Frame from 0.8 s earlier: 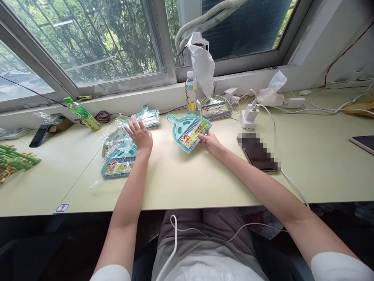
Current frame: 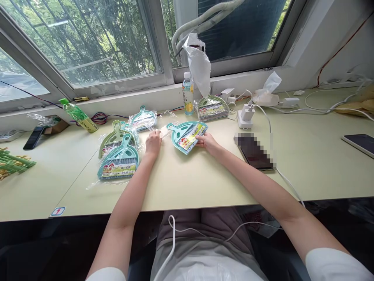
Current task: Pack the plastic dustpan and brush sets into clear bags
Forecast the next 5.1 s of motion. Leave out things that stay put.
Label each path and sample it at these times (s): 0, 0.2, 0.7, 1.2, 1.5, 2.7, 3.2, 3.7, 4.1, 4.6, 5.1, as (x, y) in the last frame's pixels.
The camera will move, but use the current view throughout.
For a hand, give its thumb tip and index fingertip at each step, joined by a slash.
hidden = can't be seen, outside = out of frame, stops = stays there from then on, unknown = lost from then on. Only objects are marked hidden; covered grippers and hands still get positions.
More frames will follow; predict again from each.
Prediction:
teal dustpan and brush set: (188, 135) (183, 140) (191, 131) (184, 136) (188, 132) (186, 131) (186, 130) (189, 129) (191, 125) (193, 120) (187, 126)
clear plastic bag: (157, 130) (161, 127) (149, 118) (148, 121) (150, 117) (179, 120) (181, 120) (187, 120) (188, 116) (192, 115) (185, 117)
left hand: (161, 139)/(163, 135) (159, 139)/(161, 140) (148, 129)/(149, 128) (147, 129)/(149, 130) (152, 129)/(153, 130) (173, 131)/(179, 132) (176, 131)/(181, 130) (176, 132)/(181, 132) (178, 131)/(185, 132) (182, 131)/(187, 129) (183, 132)/(186, 131)
right hand: (194, 137)/(195, 134) (191, 141)/(192, 136) (198, 135)/(199, 131) (193, 138)/(193, 134) (195, 136)/(197, 133) (192, 132)/(195, 130) (192, 132)/(196, 130) (194, 134)/(198, 130) (195, 132)/(201, 129) (198, 128)/(202, 124) (194, 131)/(197, 127)

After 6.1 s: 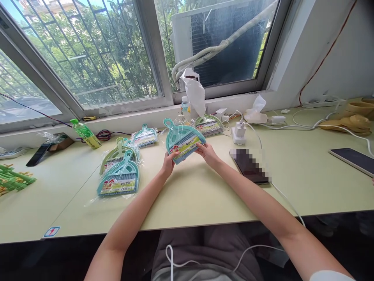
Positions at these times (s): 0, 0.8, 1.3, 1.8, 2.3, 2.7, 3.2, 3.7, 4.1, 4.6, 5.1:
teal dustpan and brush set: (184, 141) (186, 142) (188, 139) (186, 136) (155, 172) (160, 164) (187, 140) stops
clear plastic bag: (183, 133) (184, 136) (177, 133) (175, 131) (155, 168) (160, 164) (187, 140) (187, 141) (188, 143) stops
left hand: (180, 152)/(180, 147) (182, 150)/(185, 147) (189, 153)/(192, 153) (183, 153)/(183, 147) unknown
right hand: (195, 144)/(196, 141) (194, 144)/(197, 137) (194, 144)/(198, 142) (194, 142)/(196, 138) (173, 168)/(171, 163) (174, 162)/(175, 154) (194, 146)/(198, 143) (195, 147)/(198, 143) (196, 148)/(198, 145) stops

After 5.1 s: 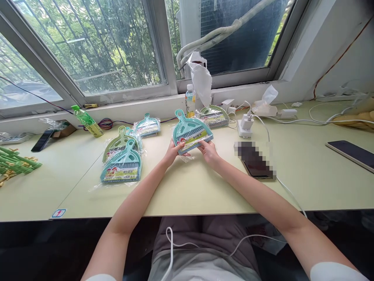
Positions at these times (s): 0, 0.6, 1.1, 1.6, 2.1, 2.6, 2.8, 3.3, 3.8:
teal dustpan and brush set: (192, 133) (191, 133) (191, 132) (177, 132) (185, 139) (188, 138) (189, 139) (188, 136) (184, 135)
clear plastic bag: (192, 135) (191, 136) (191, 134) (177, 133) (185, 139) (188, 139) (189, 139) (188, 137) (184, 136)
left hand: (187, 143)/(183, 137) (186, 143)/(183, 138) (186, 142)/(182, 138) (172, 141)/(171, 138) (179, 146)/(179, 145) (182, 146)/(182, 142) (182, 142)/(181, 139) (177, 139)/(171, 133) (170, 140)/(171, 138)
right hand: (199, 140)/(201, 137) (199, 140)/(201, 137) (200, 139)/(200, 137) (204, 141)/(193, 133) (199, 138)/(196, 137) (201, 139)/(199, 133) (202, 140)/(200, 135) (202, 141)/(202, 136) (198, 137)/(200, 134)

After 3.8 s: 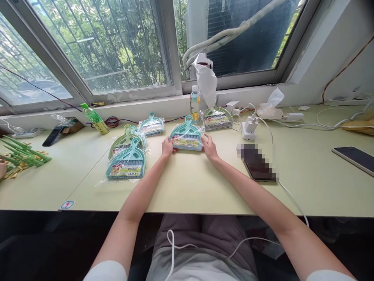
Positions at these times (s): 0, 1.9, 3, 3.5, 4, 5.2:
teal dustpan and brush set: (187, 137) (179, 124) hidden (178, 124) stops
clear plastic bag: (187, 137) (178, 124) hidden (178, 125) stops
green dustpan: (217, 117) (214, 119) (184, 138) (192, 138) (190, 139) (197, 136)
green brush with gray bristles: (217, 118) (214, 120) (184, 137) (192, 138) (190, 138) (197, 136)
colorful paper label: (218, 122) (214, 123) (188, 143) (196, 143) (192, 146) (203, 144)
clear plastic bag: (217, 119) (214, 121) (184, 140) (191, 140) (189, 140) (196, 137)
left hand: (174, 141)/(175, 139) (184, 126)/(183, 125) unknown
right hand: (201, 138)/(203, 136) (231, 119)/(232, 118) (199, 139)/(198, 138) (208, 138)/(205, 135) (207, 142)/(203, 129) (204, 142)/(213, 137)

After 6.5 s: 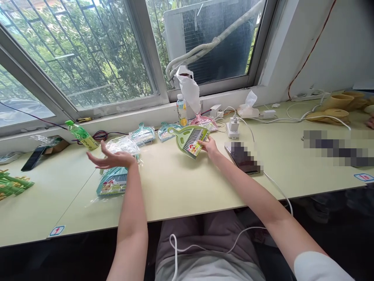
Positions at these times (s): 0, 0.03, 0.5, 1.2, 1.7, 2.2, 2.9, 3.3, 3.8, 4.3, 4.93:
green dustpan: (192, 140) (191, 141) (185, 144) (188, 151) (194, 153) (175, 158) (190, 161) (200, 165) (200, 163) (200, 164) (199, 159)
green brush with gray bristles: (191, 140) (191, 140) (185, 145) (186, 155) (193, 155) (199, 153) (206, 150) (202, 162) (200, 165) (200, 165) (199, 159)
colorful paper label: (199, 144) (198, 144) (197, 145) (227, 141) stops
left hand: (130, 145)/(121, 137) (130, 145)/(121, 137) (173, 142)/(173, 140) (180, 143)/(182, 142) (182, 142)/(187, 138) (161, 147)/(162, 152) (179, 151)/(174, 159) (182, 154)/(183, 150) (181, 153)/(186, 150) (182, 154)/(187, 152) (191, 156)/(181, 141)
right hand: (197, 141)/(201, 136) (197, 142)/(201, 137) (199, 140)/(199, 140) (190, 143)/(190, 140) (190, 143)/(192, 143) unknown

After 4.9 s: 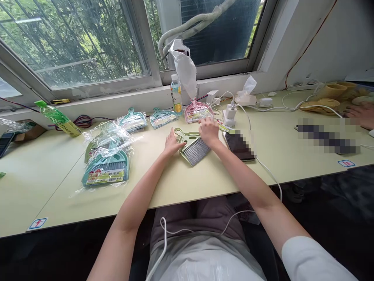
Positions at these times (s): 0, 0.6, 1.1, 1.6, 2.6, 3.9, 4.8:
green dustpan: (193, 147) (180, 143) (182, 142) (183, 141) (180, 130) (180, 132) (186, 130)
green brush with gray bristles: (193, 148) (180, 144) (182, 143) (184, 142) (180, 129) (179, 132) (186, 129)
colorful paper label: (227, 129) hidden hidden (197, 125) (186, 134) (187, 134) (192, 131)
clear plastic bag: (110, 140) (110, 140) (110, 140) (110, 140) (110, 140) (144, 134) (142, 127)
left hand: (185, 144)/(175, 128) (169, 134)/(167, 130) (173, 137)/(172, 132) (177, 138)/(176, 130) (179, 136)/(171, 126) (161, 141)/(167, 139) (148, 131)/(150, 133)
right hand: (201, 127)/(200, 124) (198, 134)/(195, 134) (201, 133)/(196, 131) (195, 122)/(192, 123) unknown

